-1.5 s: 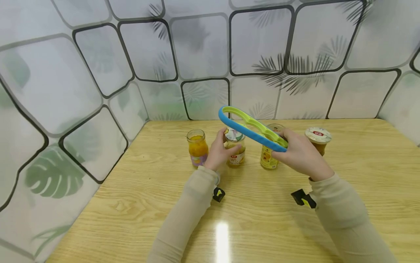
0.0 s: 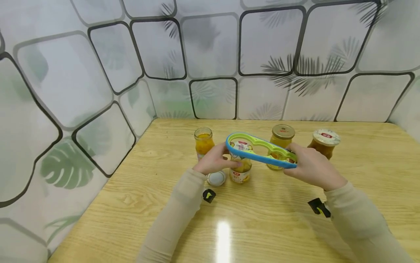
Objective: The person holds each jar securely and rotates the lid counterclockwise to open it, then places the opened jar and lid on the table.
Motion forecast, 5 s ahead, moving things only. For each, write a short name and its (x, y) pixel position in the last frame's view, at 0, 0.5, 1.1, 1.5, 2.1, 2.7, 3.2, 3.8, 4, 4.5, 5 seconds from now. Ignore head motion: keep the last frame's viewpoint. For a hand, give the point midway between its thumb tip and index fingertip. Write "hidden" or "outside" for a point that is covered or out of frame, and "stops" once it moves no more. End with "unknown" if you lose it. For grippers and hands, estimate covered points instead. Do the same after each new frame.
blue and green jar opener: (262, 150) (262, 153) (262, 155) (262, 155) (262, 155) (259, 154) (258, 157) (260, 160) (260, 161) stops
short fruit jar with white label: (241, 166) (241, 167) (241, 167) (241, 168) (242, 168) (240, 166) (238, 169) (238, 177) (238, 179) stops
white printed jar lid: (241, 146) (241, 147) (241, 149) (241, 149) (241, 149) (239, 146) (238, 150) (236, 156) stops
left hand: (242, 156) (241, 158) (241, 157) (241, 157) (242, 157) (247, 159) (246, 160) (245, 167) (244, 170) stops
right hand: (284, 162) (285, 164) (285, 166) (284, 164) (286, 167) (283, 168) (284, 170) stops

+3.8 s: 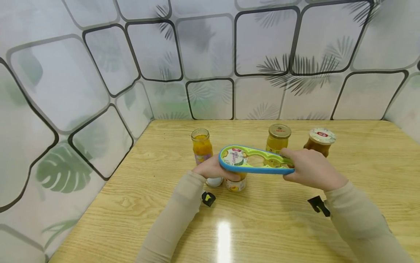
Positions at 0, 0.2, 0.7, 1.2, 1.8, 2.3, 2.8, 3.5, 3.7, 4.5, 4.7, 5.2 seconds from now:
blue and green jar opener: (257, 160) (257, 162) (257, 164) (257, 164) (257, 163) (256, 163) (257, 163) (257, 162) (259, 160) (270, 150) stops
short fruit jar with white label: (236, 178) (236, 180) (235, 183) (235, 183) (235, 182) (235, 181) (235, 181) (235, 180) (235, 178) (235, 160) (235, 157) (234, 154)
white printed jar lid: (233, 157) (233, 159) (233, 162) (233, 160) (234, 158) (234, 156) (235, 156) (236, 155) (236, 153) (247, 141) (247, 141) (246, 145)
left hand: (243, 168) (241, 171) (239, 174) (239, 173) (239, 174) (238, 174) (237, 174) (237, 172) (238, 169) (234, 155) (233, 152) (231, 149)
right hand: (282, 169) (282, 169) (283, 169) (282, 171) (280, 172) (281, 174) (282, 174) (283, 174) (283, 172) (293, 163) (293, 163) (294, 166)

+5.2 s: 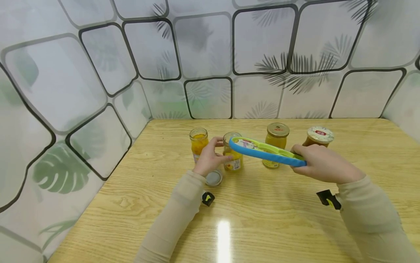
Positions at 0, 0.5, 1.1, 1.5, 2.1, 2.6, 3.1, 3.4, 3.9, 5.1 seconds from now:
blue and green jar opener: (268, 152) (266, 155) (266, 171) (260, 173) (259, 177) (259, 180) (259, 181) (259, 181) (259, 181) (265, 147)
white printed jar lid: (245, 144) (243, 148) (244, 168) (241, 172) (237, 177) (235, 177) (235, 175) (235, 175) (245, 177) (245, 177)
right hand: (292, 165) (292, 167) (288, 177) (281, 182) (280, 186) (280, 188) (278, 189) (278, 189) (277, 189) (284, 155)

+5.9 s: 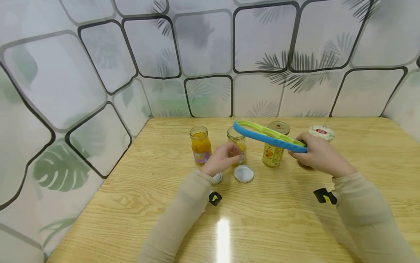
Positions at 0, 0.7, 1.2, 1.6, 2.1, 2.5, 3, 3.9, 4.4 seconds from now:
blue and green jar opener: (270, 137) (280, 127) (281, 126) (280, 127) (279, 138) (274, 148) (272, 154) (264, 155) (257, 158)
tall fruit jar with yellow label: (275, 147) (275, 147) (277, 147) (276, 152) (270, 168) (256, 179) (247, 181) (245, 182) (252, 184)
gold metal jar lid: (279, 128) hidden hidden (277, 133) (272, 149) (258, 160) (248, 160) (246, 161) (254, 162)
left hand: (242, 154) (267, 141) (278, 133) (279, 137) (274, 155) (262, 166) (251, 169) (246, 165) (256, 173)
right hand: (291, 149) (301, 141) (304, 140) (304, 141) (302, 150) (300, 157) (299, 160) (290, 160) (281, 163)

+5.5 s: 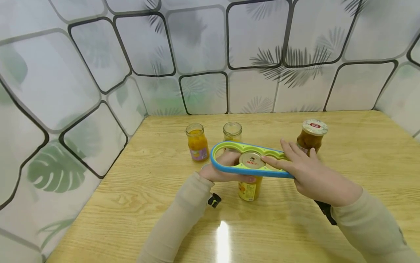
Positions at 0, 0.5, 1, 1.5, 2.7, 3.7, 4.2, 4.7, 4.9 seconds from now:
blue and green jar opener: (253, 160) (252, 161) (253, 159) (254, 158) (251, 169) (253, 162) (253, 160) (254, 158) (255, 157)
tall fruit jar with yellow label: (249, 181) (249, 182) (250, 181) (250, 180) (250, 190) stops
left hand: (259, 168) (256, 171) (260, 166) (264, 166) (259, 178) (260, 183) stops

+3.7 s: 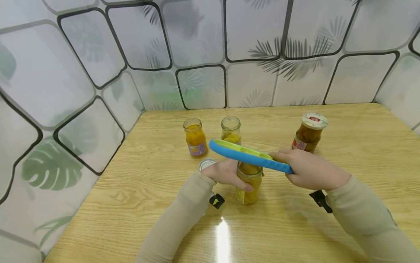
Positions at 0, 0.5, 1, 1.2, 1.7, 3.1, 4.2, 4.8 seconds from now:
blue and green jar opener: (252, 156) (252, 155) (253, 152) (253, 152) (253, 153) (293, 120) (295, 162) (288, 162)
tall fruit jar with yellow label: (249, 184) (249, 183) (248, 182) (249, 182) (249, 182) (271, 136) stops
left hand: (258, 178) (259, 179) (258, 181) (258, 181) (259, 179) (272, 129) (246, 162) (243, 167)
right hand: (277, 163) (277, 161) (275, 163) (275, 163) (277, 163) (316, 139) (271, 178) (259, 159)

